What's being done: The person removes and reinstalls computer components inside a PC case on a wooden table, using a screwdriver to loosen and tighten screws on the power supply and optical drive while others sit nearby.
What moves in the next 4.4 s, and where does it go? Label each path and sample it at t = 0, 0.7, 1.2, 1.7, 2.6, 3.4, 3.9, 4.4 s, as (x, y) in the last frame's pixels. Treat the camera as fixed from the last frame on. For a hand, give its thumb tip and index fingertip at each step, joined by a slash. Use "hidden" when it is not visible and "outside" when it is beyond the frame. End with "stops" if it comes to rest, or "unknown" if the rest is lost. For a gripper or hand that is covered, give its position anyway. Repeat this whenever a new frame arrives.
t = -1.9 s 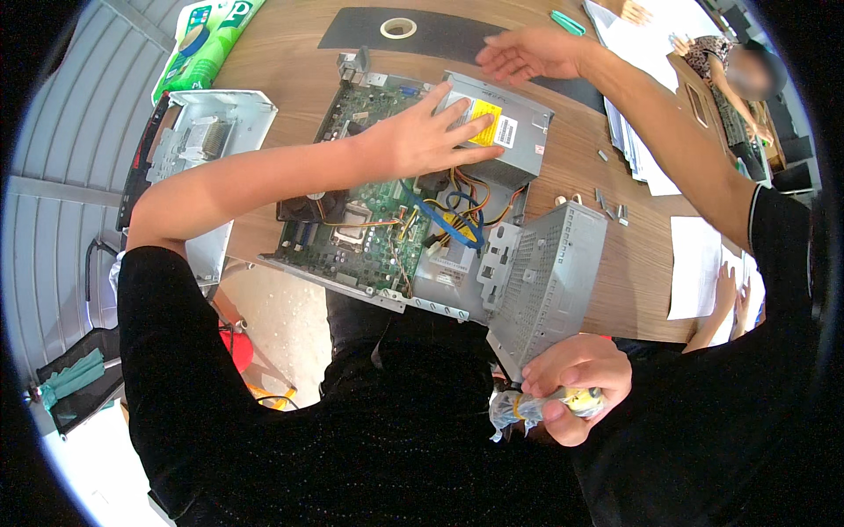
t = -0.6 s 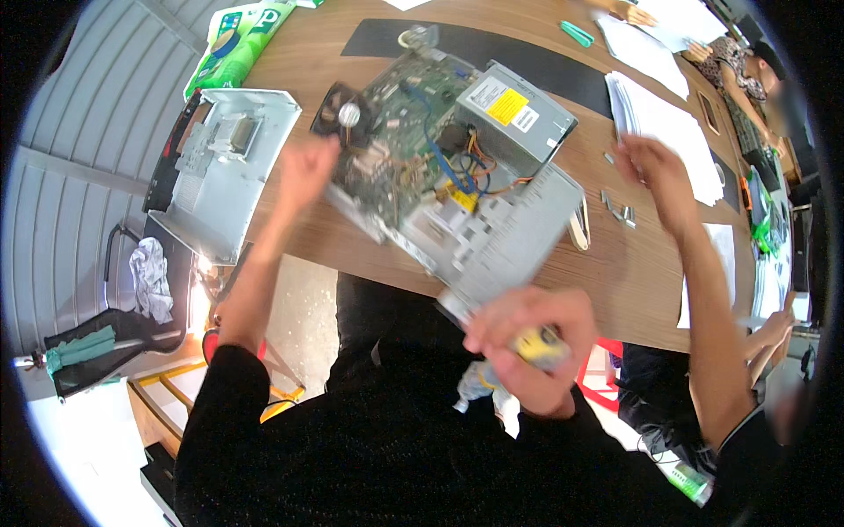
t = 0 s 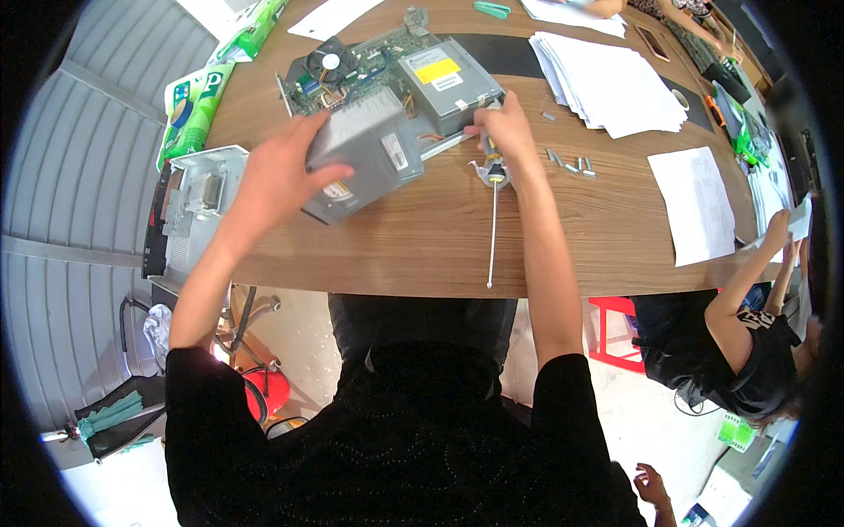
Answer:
open gray PC case: (390, 100) (338, 114) (361, 121) (351, 120) (351, 134) stops
screwdriver with plastic-wrapped yellow handle: (494, 178) (434, 349) (572, 316) (516, 305) (470, 300) (467, 298) (475, 293) (466, 296)
left hand: (337, 167)/(324, 109) (194, 182)/(208, 146) (307, 199)/(306, 143) (385, 195)/(373, 144) (370, 228)/(367, 205) (416, 209)/(433, 208) stops
right hand: (484, 115)/(491, 99) (390, 308)/(381, 262) (618, 247)/(609, 239) (533, 341)/(546, 308) (475, 338)/(485, 302) (480, 338)/(492, 302) (517, 320)/(494, 305) (484, 333)/(488, 312)

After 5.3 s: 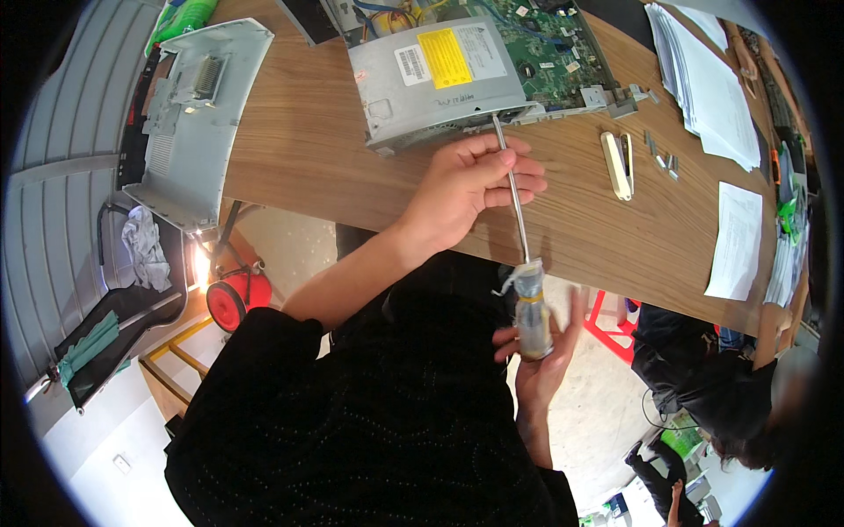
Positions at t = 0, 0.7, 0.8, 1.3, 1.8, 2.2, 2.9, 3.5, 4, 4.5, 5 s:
screwdriver with plastic-wrapped yellow handle: (527, 274) (534, 276) (540, 277) (545, 270) (522, 276) (540, 270) (538, 274) (547, 278) (609, 231) (598, 205) (541, 271)
left hand: (508, 151)/(527, 151) (511, 163)/(525, 155) (511, 164)/(524, 155) (518, 168)/(531, 155) (505, 166)/(523, 148) (512, 169)/(524, 154) (507, 161)/(523, 148) (491, 123)/(507, 126) (279, 136)/(281, 128) (247, 56)/(242, 52) (491, 199)/(491, 180)
right hand: (543, 351)/(574, 298) (522, 335)/(568, 313) (526, 335)/(580, 308) (563, 337)/(591, 294) (577, 326)/(556, 280) (531, 329)/(579, 296) (524, 324)/(556, 308) (537, 323)/(559, 316) (607, 287)/(619, 260) (602, 260)/(616, 237) (561, 315)/(561, 293)

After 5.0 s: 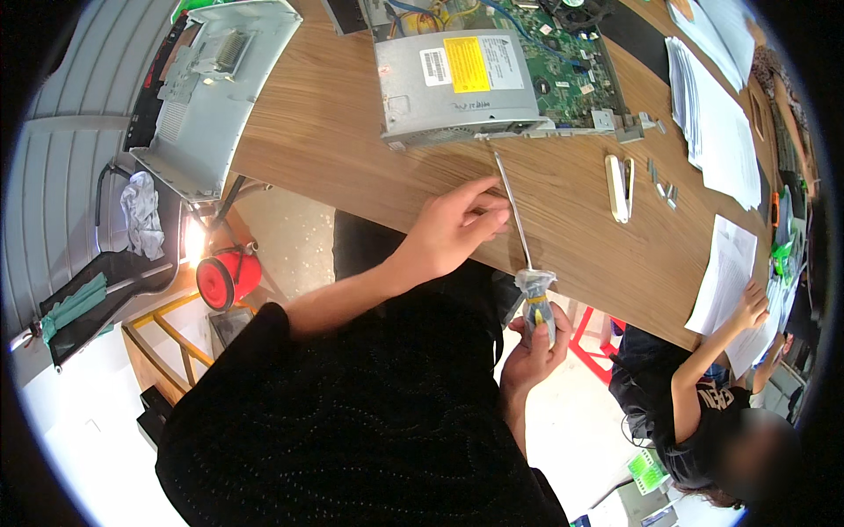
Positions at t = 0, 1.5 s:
screwdriver with plastic-wrapped yellow handle: (533, 281) (508, 266)
left hand: (494, 204)/(495, 186) (507, 178)/(491, 192)
right hand: (547, 325)/(549, 305) (534, 302)/(509, 286)

